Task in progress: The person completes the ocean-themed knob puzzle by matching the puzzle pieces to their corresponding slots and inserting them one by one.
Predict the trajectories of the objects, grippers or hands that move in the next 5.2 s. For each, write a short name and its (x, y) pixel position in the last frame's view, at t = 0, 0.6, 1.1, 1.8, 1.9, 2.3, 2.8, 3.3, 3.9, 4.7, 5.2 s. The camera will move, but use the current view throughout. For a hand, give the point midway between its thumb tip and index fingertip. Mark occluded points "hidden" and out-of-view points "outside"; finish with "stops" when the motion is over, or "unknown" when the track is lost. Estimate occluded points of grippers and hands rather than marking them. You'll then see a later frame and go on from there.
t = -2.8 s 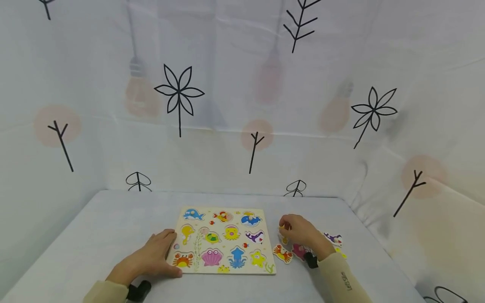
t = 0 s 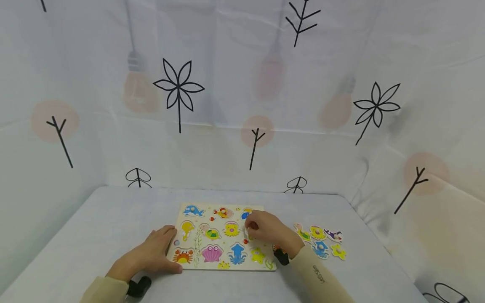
yellow seahorse puzzle piece: (249, 235) (224, 234) (207, 235) (192, 234) (190, 234) (187, 235) (185, 233) stops
right hand: (253, 231) (227, 232) (211, 233) (195, 230) (195, 230) (192, 231) (189, 232) (189, 231) (200, 233) (248, 232) (275, 233)

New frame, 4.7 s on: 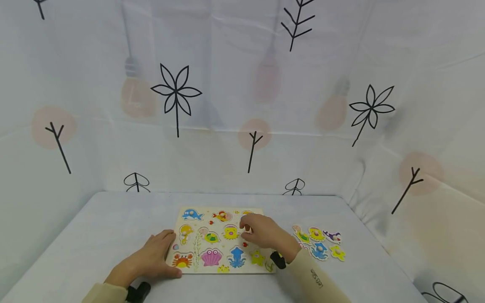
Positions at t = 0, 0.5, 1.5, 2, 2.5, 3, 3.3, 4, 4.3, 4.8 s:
green turtle puzzle piece: (302, 235) (302, 235) (302, 235) (300, 234) (300, 234) (297, 234) (294, 232) (278, 231) (266, 230) (245, 229)
right hand: (247, 235) (275, 235) (305, 234) (307, 238) (307, 237) (304, 236) (300, 234) (284, 233) (272, 232) (251, 231)

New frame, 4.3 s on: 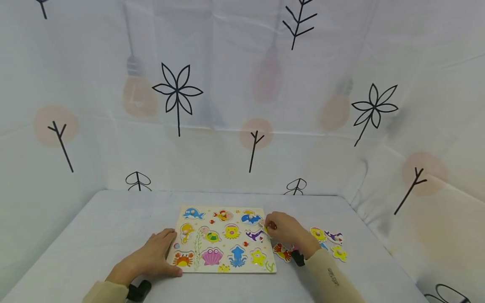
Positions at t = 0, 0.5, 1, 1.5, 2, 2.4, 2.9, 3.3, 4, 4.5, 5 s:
green turtle puzzle piece: (267, 230) (246, 229) (227, 231) (214, 232) (208, 234) stops
right hand: (273, 232) (251, 231) (233, 233) (221, 235) (214, 237) (213, 238) (213, 238) (215, 236) (247, 235) (278, 235) (301, 231)

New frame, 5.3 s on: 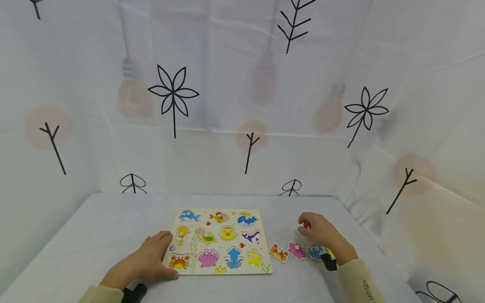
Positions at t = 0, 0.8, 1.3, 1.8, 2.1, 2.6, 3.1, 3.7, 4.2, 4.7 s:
yellow octopus puzzle piece: hidden (312, 234) (311, 234) (311, 234) (311, 234) (305, 232) (290, 232) (264, 230) (245, 231) (232, 233)
right hand: (306, 229) (316, 233) (317, 236) (318, 235) (318, 236) (311, 233) (296, 233) (269, 231) (249, 232) (239, 233)

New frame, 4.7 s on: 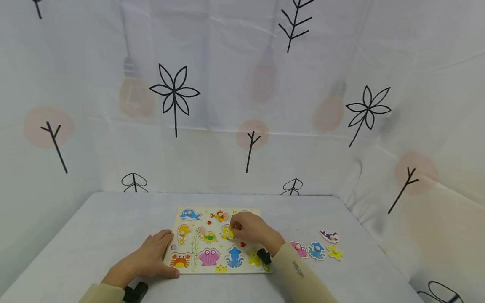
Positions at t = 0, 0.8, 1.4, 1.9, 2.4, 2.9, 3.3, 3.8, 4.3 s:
right hand: (239, 232) (232, 233) (232, 233) (232, 234) (233, 232) (246, 234) (261, 237) (282, 237) (305, 233)

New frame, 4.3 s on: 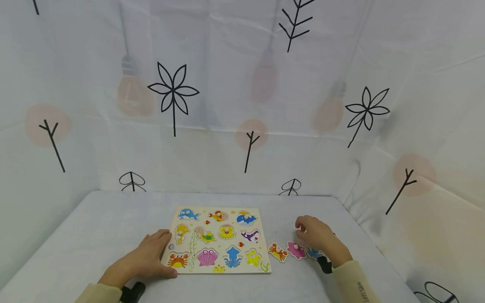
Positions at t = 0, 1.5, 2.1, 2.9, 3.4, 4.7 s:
purple whale puzzle piece: hidden (324, 234) (325, 235) (319, 234) (304, 234) (259, 234)
right hand: (303, 233) (330, 237) (335, 241) (328, 238) (313, 237) (267, 237)

